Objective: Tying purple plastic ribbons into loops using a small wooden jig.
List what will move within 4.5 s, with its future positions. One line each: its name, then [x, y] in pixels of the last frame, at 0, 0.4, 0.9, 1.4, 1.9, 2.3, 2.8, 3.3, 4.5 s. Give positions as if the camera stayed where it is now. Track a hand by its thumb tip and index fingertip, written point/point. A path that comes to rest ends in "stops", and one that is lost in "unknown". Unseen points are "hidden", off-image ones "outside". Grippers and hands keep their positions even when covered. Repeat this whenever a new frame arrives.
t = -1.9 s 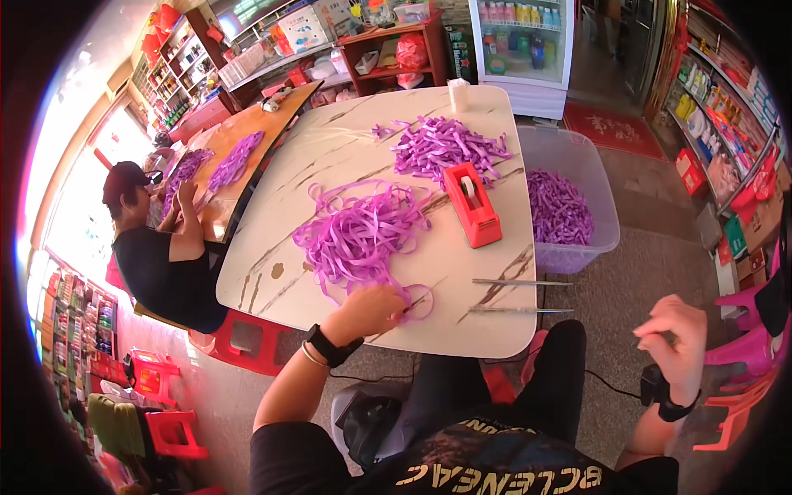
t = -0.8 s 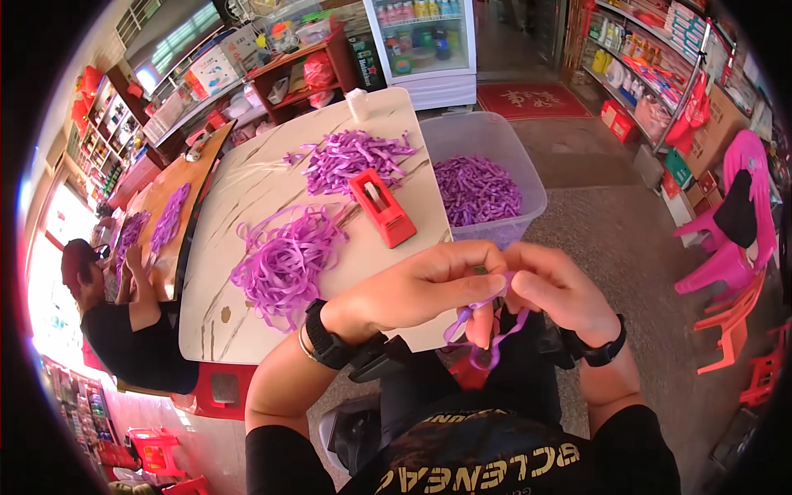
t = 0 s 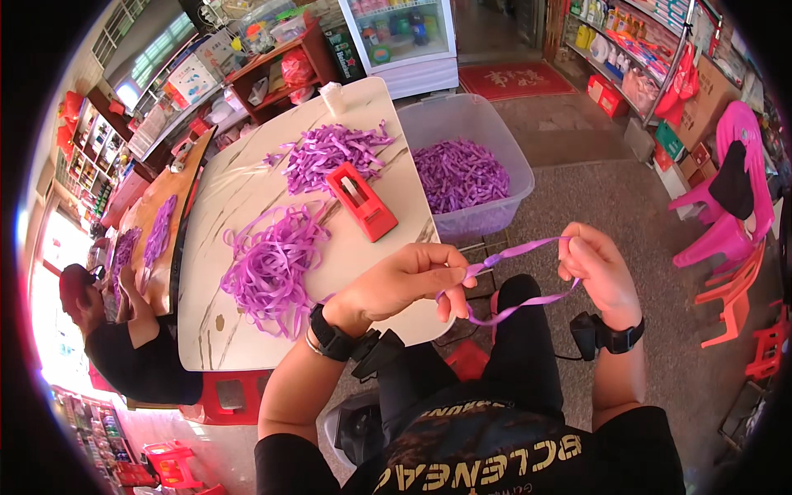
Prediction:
purple ribbon loop: [514, 275] [520, 270] [510, 280] [513, 288] [507, 260] [575, 258] [559, 269] [545, 228] [479, 305]
left hand: [460, 276]/[468, 288] [425, 278]/[426, 279] [421, 294]/[422, 292] [426, 314]/[427, 309] [418, 275]/[412, 276] [503, 286]/[528, 257] [544, 291]/[556, 300] [539, 253]/[542, 243] [406, 314]/[405, 332]
right hand: [572, 239]/[566, 253] [619, 230]/[613, 243] [594, 246]/[587, 253] [588, 245]/[576, 248] [582, 228]/[591, 221] [581, 233]/[602, 222] [590, 225]/[593, 218] [541, 275]/[538, 253] [544, 307]/[543, 299]

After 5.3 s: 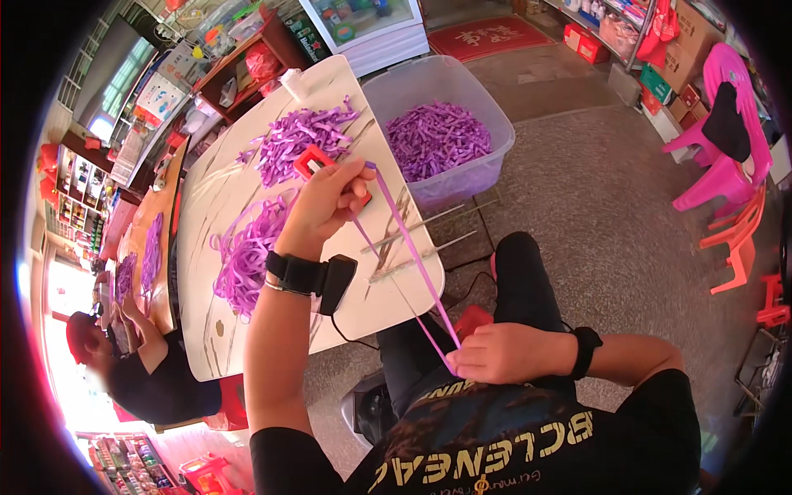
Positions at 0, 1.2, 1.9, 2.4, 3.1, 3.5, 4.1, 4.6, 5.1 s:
purple ribbon loop: [408, 266] [460, 302] [457, 308] [489, 272] [453, 223] [453, 231] [474, 279] [480, 300] [485, 303]
left hand: [352, 160]/[365, 179] [437, 314]/[435, 304] [448, 289]/[449, 314] [437, 238]/[443, 232] [437, 216]/[439, 213] [445, 216]/[440, 213] [447, 213]/[441, 214] [445, 207]/[438, 212] [446, 206]/[438, 208]
right hand: [477, 369]/[467, 363] [487, 278]/[474, 272] [471, 289]/[472, 289] [528, 230]/[524, 252] [461, 235]/[454, 237] [458, 240]/[451, 243] [497, 351]/[494, 350] [508, 395]/[502, 389] [513, 403]/[505, 393]

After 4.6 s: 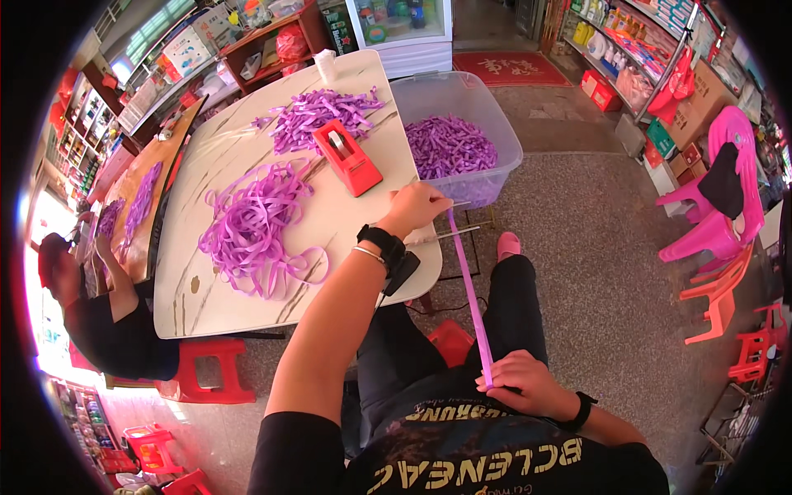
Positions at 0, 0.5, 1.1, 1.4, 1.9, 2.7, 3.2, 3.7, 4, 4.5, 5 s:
purple ribbon loop: [471, 297] [476, 300] [480, 300] [480, 299] [495, 265] [442, 202] [458, 249] [473, 260] [456, 222] [454, 216] [448, 207]
right hand: [489, 396]/[483, 389] [494, 405]/[488, 393] [504, 406]/[495, 390] [504, 409]/[495, 390] [541, 340]/[524, 303] [427, 160]/[426, 171] [464, 280]/[461, 289] [499, 311]/[489, 314] [474, 220]/[459, 224] [449, 187]/[440, 195] [444, 173]/[435, 179]

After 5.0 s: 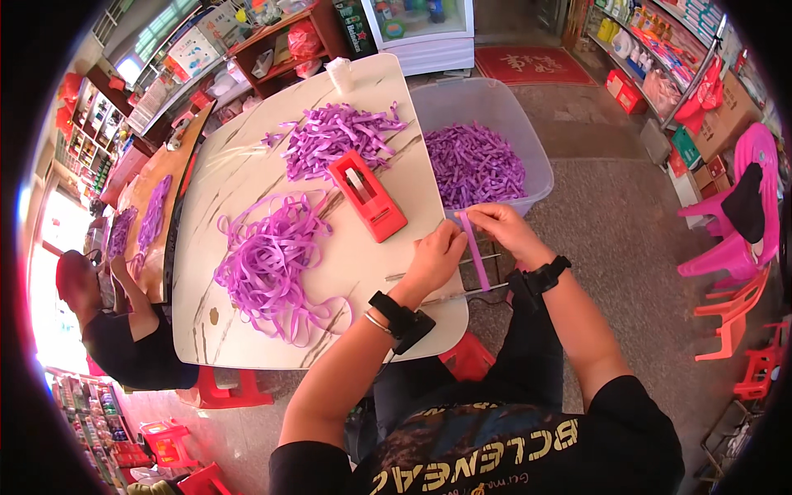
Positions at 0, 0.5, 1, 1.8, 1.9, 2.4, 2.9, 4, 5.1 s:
purple ribbon loop: [475, 251] [479, 274] [479, 273] [481, 273] [480, 273] [482, 276] stops
left hand: [464, 240]/[456, 241] [471, 253]/[468, 252] [476, 258]/[467, 256] [461, 292]/[481, 305] [455, 294]/[479, 305] [468, 304]/[484, 296] [476, 314]/[477, 307] [476, 319]/[499, 291] [473, 321]/[489, 296]
right hand: [471, 214]/[461, 218] [476, 248]/[468, 251] [482, 290]/[478, 292] [485, 293]/[482, 299] [485, 294]/[483, 300] [495, 282]/[501, 299] [374, 193]/[385, 201] [446, 236]/[455, 236] [488, 273]/[500, 254]

